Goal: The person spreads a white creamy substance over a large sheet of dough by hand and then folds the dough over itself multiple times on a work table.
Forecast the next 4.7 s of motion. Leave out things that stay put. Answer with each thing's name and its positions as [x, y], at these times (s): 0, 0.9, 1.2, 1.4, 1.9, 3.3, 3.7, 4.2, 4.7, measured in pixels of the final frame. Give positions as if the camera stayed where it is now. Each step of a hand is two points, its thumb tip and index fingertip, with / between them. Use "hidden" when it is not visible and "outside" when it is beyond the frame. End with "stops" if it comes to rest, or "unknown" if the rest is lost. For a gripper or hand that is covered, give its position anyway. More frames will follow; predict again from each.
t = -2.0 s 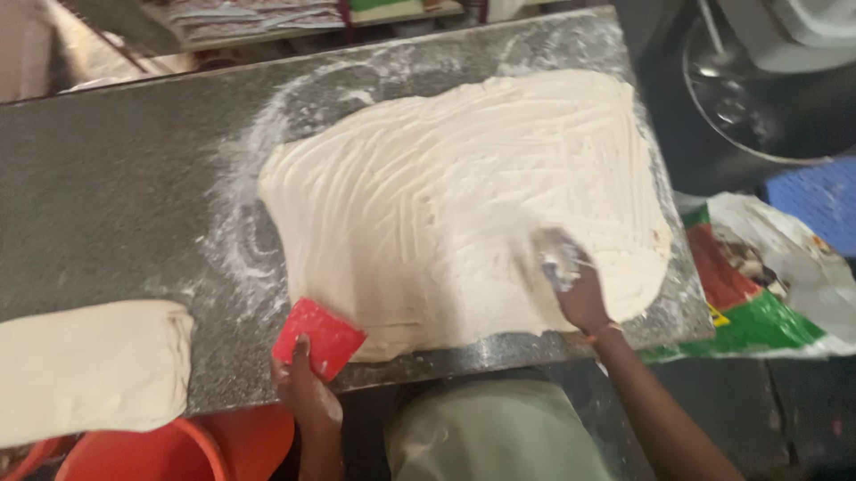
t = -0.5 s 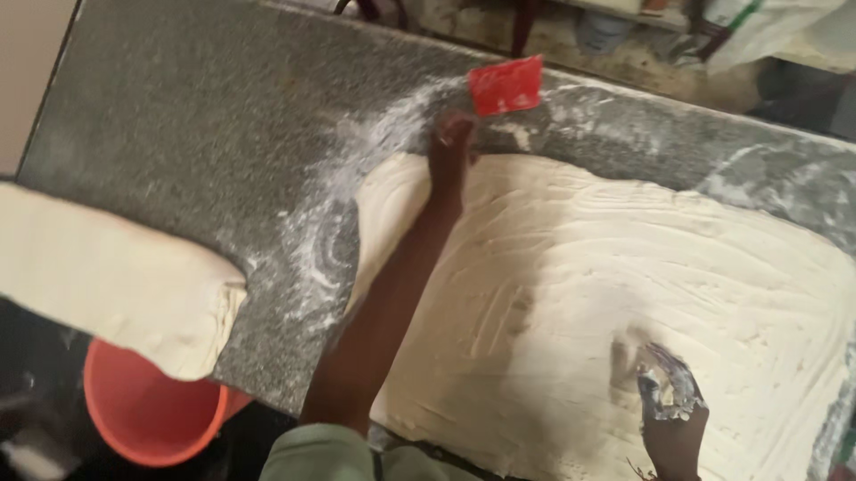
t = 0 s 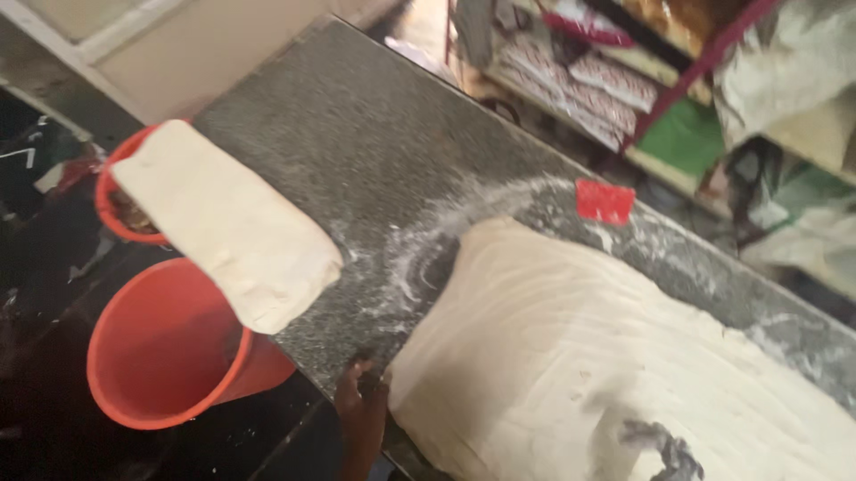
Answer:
left hand: [386, 376]/[366, 361] [385, 406]/[380, 395] [379, 425]/[376, 410] [388, 427]/[376, 409] [396, 407]/[376, 392] [387, 426]/[372, 413] [374, 425]/[356, 413] [377, 419]/[364, 402] [378, 408]/[381, 412]
right hand: [634, 396]/[635, 375] outside/[703, 460] outside outside [774, 384]/[783, 393] [814, 474]/[813, 430] outside/[807, 456] outside [796, 425]/[850, 422]

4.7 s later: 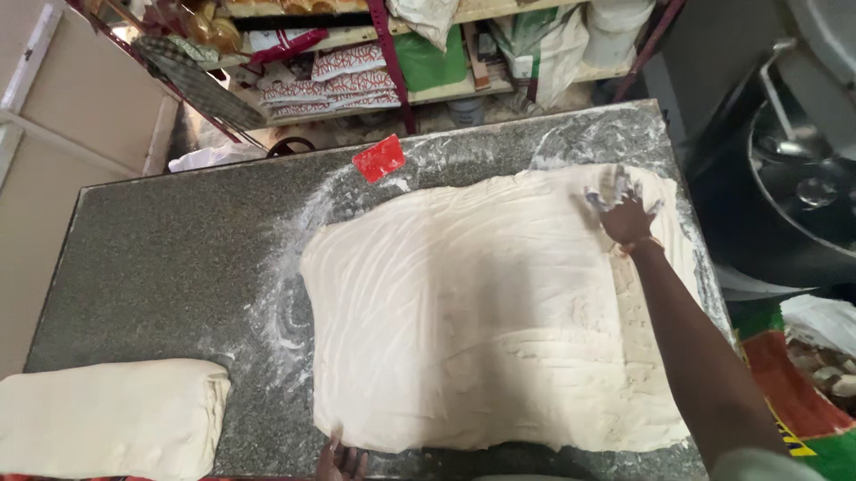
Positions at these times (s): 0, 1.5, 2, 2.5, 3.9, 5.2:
large sheet of dough: [495, 314] [393, 290] [415, 298] [467, 316] [566, 330] [523, 329]
left hand: [332, 425]/[340, 426] [329, 410]/[336, 400] [338, 411]/[350, 405] [403, 447]/[411, 433] [505, 430]/[483, 385] [399, 354]/[391, 338]
right hand: [580, 198]/[611, 170] [314, 227]/[327, 209] [349, 238]/[350, 235] [474, 200]/[430, 210] [589, 401]/[583, 382] [532, 311]/[527, 298]

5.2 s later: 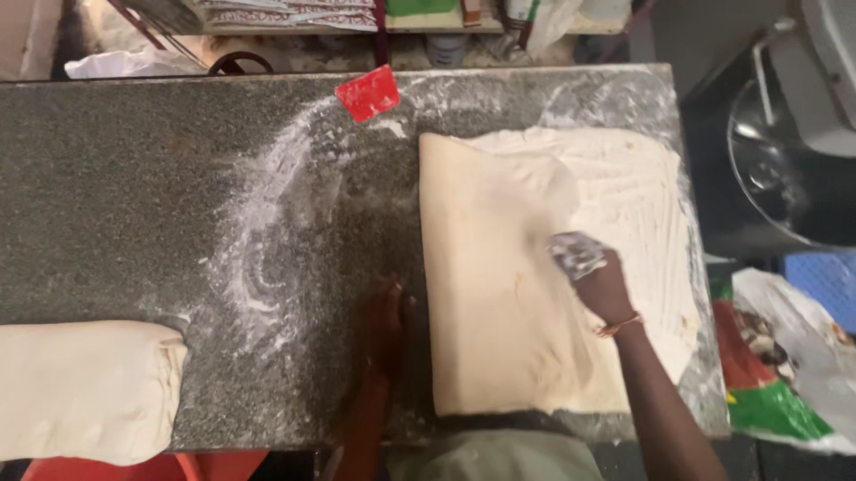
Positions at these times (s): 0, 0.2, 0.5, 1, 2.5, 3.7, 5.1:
large sheet of dough: [555, 274] [548, 268] [556, 265] [557, 260] [546, 246] [560, 275] [553, 266]
left hand: [410, 298]/[400, 281] [409, 296]/[399, 283] [409, 295]/[399, 284] [409, 293]/[399, 285] [413, 292]/[403, 280] [481, 312]/[466, 277] [504, 314]/[487, 282]
right hand: [557, 256]/[552, 242] [547, 192]/[559, 170] [522, 174]/[546, 159] [516, 179]/[539, 166] [465, 172]/[485, 164] [635, 383]/[646, 367] [683, 384]/[666, 356]

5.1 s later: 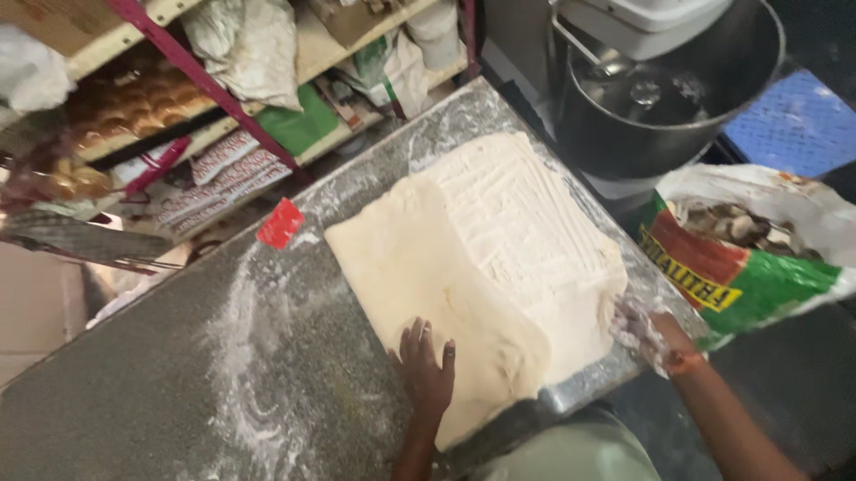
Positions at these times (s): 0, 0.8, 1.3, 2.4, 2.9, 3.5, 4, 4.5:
large sheet of dough: [475, 281] [478, 269] [478, 267] [423, 271] [394, 295] [395, 304] [384, 309] [400, 316]
left hand: [450, 342]/[425, 322] [521, 148]/[509, 124] [541, 128]/[515, 143] [339, 156]/[351, 161] [360, 368]/[354, 349] [444, 408]/[450, 391] [401, 432]/[401, 420] outside/[422, 458]
right hand: [643, 324]/[619, 307] [621, 336]/[613, 326] [608, 324]/[608, 321] [474, 368]/[459, 351] [449, 364]/[440, 354] [463, 389]/[458, 369] [484, 409]/[467, 386] [483, 417]/[461, 375]

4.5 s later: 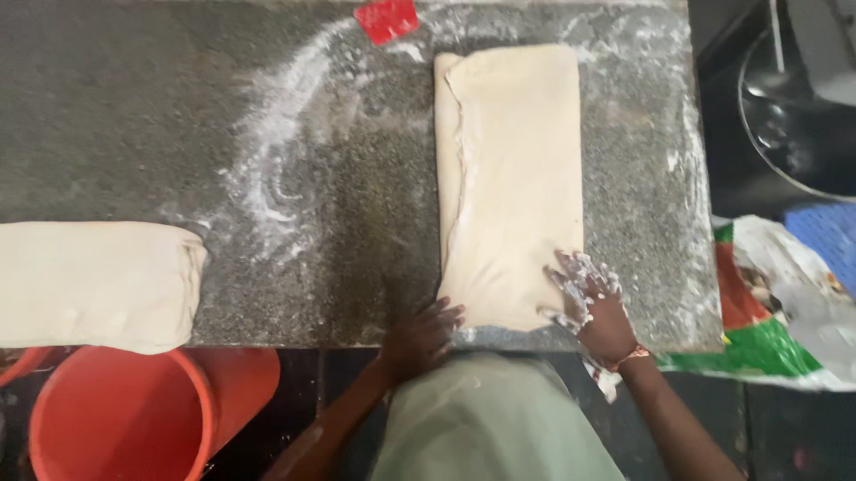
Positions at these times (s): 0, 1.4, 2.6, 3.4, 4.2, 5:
large sheet of dough: [511, 187] [506, 192] [533, 192] [531, 220] [531, 223] [533, 217]
left hand: [450, 344]/[459, 323] [508, 311]/[493, 263] [396, 287]/[383, 278] [392, 287]/[381, 281] [393, 297]/[384, 294] [397, 298]/[384, 288]
right hand: [543, 317]/[545, 272] [516, 247]/[508, 216] [439, 207]/[421, 203] [461, 195]/[453, 183] [463, 155]/[446, 138] [450, 99]/[437, 89]

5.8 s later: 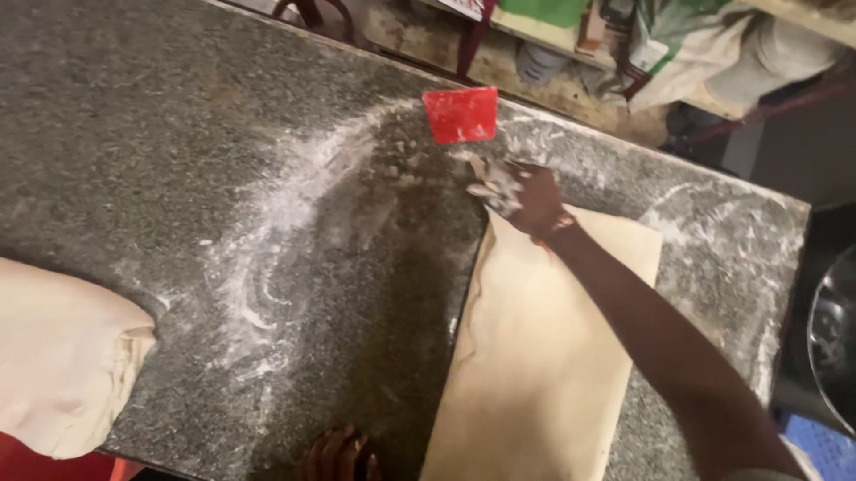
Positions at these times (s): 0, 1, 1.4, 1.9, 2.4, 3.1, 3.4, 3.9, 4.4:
red plastic dough scraper: [460, 115] [460, 115] [460, 115] [460, 115] [460, 115] [478, 124] [430, 217] [307, 373] [322, 434]
left hand: [370, 451]/[359, 439] [370, 458]/[356, 440] [376, 464]/[364, 441] [441, 452]/[433, 431] [484, 180]/[487, 149] [463, 151]/[462, 91] [423, 230]/[410, 204] [303, 388]/[327, 336] [329, 432]/[340, 416]
right hand: [497, 199]/[486, 178] [526, 336]/[541, 276] outside/[628, 411] outside/[618, 433] [583, 406]/[566, 383] [591, 387]/[575, 365] [589, 407]/[563, 382] [516, 419]/[498, 387] outside/[437, 435]

